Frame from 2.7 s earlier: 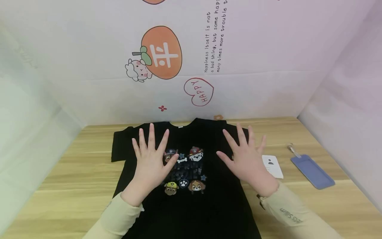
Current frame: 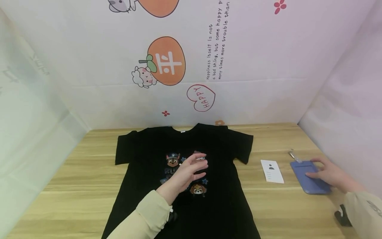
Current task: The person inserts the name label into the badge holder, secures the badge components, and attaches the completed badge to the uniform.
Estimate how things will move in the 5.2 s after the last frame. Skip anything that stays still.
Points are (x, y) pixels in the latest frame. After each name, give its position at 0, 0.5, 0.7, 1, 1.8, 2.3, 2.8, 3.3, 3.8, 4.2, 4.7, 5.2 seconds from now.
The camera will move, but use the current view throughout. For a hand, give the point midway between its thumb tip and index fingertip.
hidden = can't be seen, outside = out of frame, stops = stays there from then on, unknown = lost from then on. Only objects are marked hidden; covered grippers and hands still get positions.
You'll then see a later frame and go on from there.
blue badge holder: (310, 177) (299, 172) (296, 170) (288, 166) (241, 157) (227, 158) (220, 161) (217, 163) (208, 165) (204, 169) (204, 173) (205, 175)
metal badge clip with clear strap: (294, 156) (288, 150) (286, 148) (282, 144) (247, 139) (234, 138) (228, 139) (229, 144) (227, 147) (227, 155) (229, 161) (229, 166)
left hand: (209, 158) (215, 160) (217, 161) (219, 161) (219, 162) (219, 160) (215, 158) (212, 158) (204, 159) (198, 160) (198, 164) (199, 166)

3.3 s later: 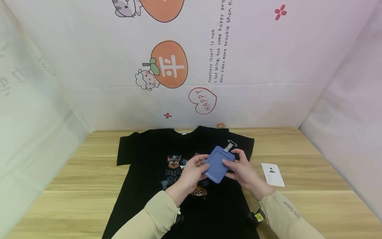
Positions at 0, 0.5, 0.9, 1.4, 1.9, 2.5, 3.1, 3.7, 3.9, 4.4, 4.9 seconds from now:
blue badge holder: (218, 164) (210, 166) (206, 170) (205, 174) (206, 176) (205, 176) (204, 173) (207, 171) (207, 171) (207, 171) (208, 176)
metal badge clip with clear strap: (230, 146) (228, 149) (229, 157) (230, 163) (230, 167) (230, 170) (229, 168) (227, 161) (227, 160) (223, 161) (223, 164)
left hand: (213, 160) (205, 161) (199, 162) (199, 166) (200, 167) (200, 168) (199, 169) (206, 170) (209, 168) (214, 168) (212, 169)
right hand: (232, 155) (248, 149) (246, 152) (236, 165) (235, 170) (236, 173) (235, 169) (234, 163) (232, 162) (227, 162) (227, 162)

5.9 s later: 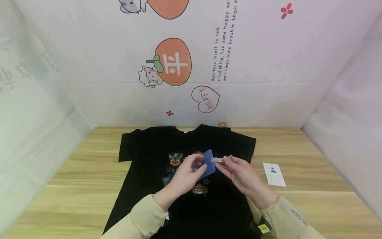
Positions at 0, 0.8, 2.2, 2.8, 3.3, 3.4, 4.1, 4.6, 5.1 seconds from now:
blue badge holder: (205, 166) (205, 166) (207, 160) (202, 161) (202, 158) (202, 159) (205, 154) stops
metal badge clip with clear strap: (220, 160) (213, 163) (211, 165) (211, 161) (212, 159) (213, 158) (220, 156) (219, 155) (218, 158)
left hand: (209, 161) (210, 158) (213, 161) (206, 152) (212, 161) (212, 162) (205, 154) (206, 154) (203, 153)
right hand: (226, 158) (221, 163) (216, 168) (218, 164) (222, 163) (224, 163) (231, 157) (233, 161) (231, 164)

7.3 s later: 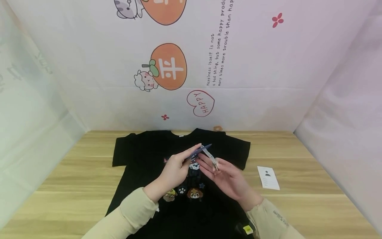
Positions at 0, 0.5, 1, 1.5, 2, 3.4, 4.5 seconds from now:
blue badge holder: (199, 151) (198, 152) (198, 153) (199, 152) (198, 151) (191, 159) (176, 159)
left hand: (200, 151) (198, 152) (202, 153) (202, 151) (201, 149) (191, 147) (174, 147)
right hand: (219, 167) (215, 160) (218, 160) (213, 162) (210, 158) (220, 161) (218, 167)

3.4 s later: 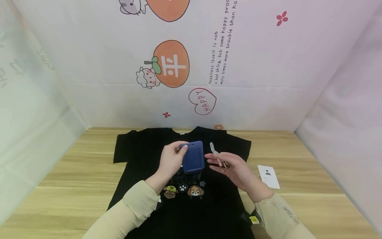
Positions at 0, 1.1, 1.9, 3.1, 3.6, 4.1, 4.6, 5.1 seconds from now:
blue badge holder: (193, 157) (177, 157) (176, 158) (186, 158) (191, 156) (199, 154) (200, 158) (203, 168)
metal badge clip with clear strap: (217, 154) (215, 163) (206, 174) (206, 178) (206, 178) (206, 178) (206, 178) hidden
left hand: (192, 145) (175, 145) (174, 146) (185, 148) (192, 150) (204, 159) (197, 155) (193, 154)
right hand: (222, 159) (220, 166) (210, 177) (211, 157) (211, 150) (211, 149) (215, 154) (218, 159)

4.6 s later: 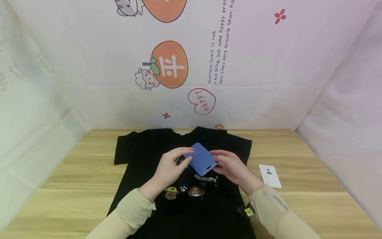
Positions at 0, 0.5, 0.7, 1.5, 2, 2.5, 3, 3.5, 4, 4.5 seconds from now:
blue badge holder: (200, 159) (203, 168) (204, 169) (203, 172) (203, 172) (203, 172) (202, 170) (203, 171) (205, 172) (206, 173)
left hand: (197, 155) (192, 155) (194, 156) (195, 162) stops
right hand: (215, 155) (218, 160) (219, 160) (218, 162) (219, 162) (220, 162) (221, 164) (223, 166) (226, 166) (227, 168)

